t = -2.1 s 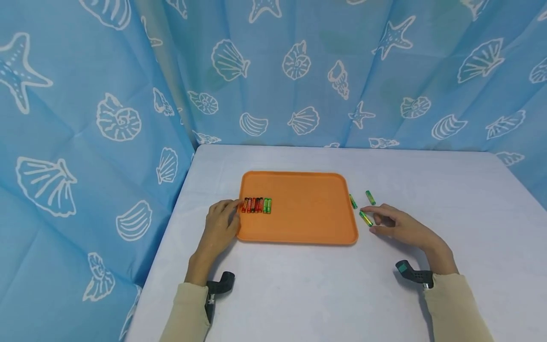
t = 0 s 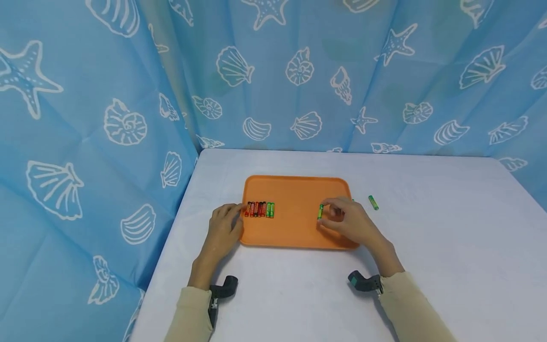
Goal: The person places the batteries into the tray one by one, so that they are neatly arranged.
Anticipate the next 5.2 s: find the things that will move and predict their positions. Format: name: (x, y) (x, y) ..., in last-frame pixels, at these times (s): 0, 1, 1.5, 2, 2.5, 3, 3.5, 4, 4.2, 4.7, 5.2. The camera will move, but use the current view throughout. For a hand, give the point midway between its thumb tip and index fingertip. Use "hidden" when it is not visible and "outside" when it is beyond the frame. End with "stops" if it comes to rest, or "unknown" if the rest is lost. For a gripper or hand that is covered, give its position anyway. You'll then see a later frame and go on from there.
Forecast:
green battery: (320, 212) (286, 209) (279, 209) stops
green battery: (373, 202) (373, 202) (373, 202) (373, 202) (373, 202) (373, 202) (373, 202) (374, 202) (374, 201) (372, 196) (349, 198)
right hand: (322, 213) (290, 212) (282, 212) (281, 210) (301, 207) (335, 190) (372, 195) (373, 202) (373, 202) (370, 197) (349, 198)

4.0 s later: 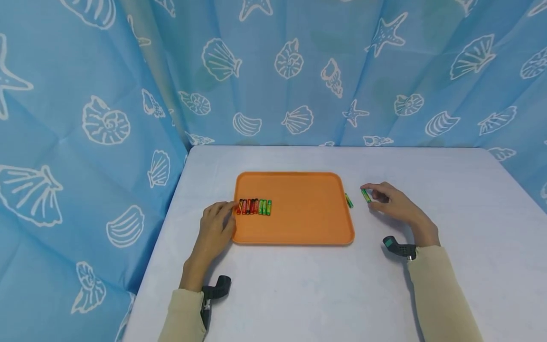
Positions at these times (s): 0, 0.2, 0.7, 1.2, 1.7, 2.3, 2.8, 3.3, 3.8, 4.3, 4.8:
green battery: (367, 196) (366, 196) (364, 190) (342, 193) (321, 201) (305, 207) (288, 210) (279, 210) (274, 208) stops
right hand: (366, 196) (366, 196) (363, 191) (342, 193) (322, 202) (306, 208) (291, 211) (282, 211) (278, 210) (297, 197) (340, 190)

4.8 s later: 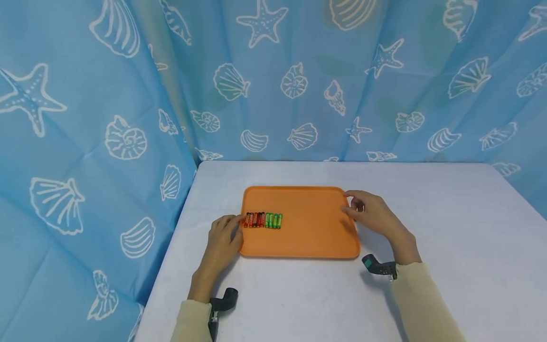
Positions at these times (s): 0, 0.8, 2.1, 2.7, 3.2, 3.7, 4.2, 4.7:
green battery: (354, 215) (354, 215) (320, 214) (297, 222) (292, 222) (289, 222) (285, 221) (282, 220)
right hand: (344, 202) (354, 214) (321, 214) (300, 223) (295, 223) (292, 224) (288, 220) (290, 217)

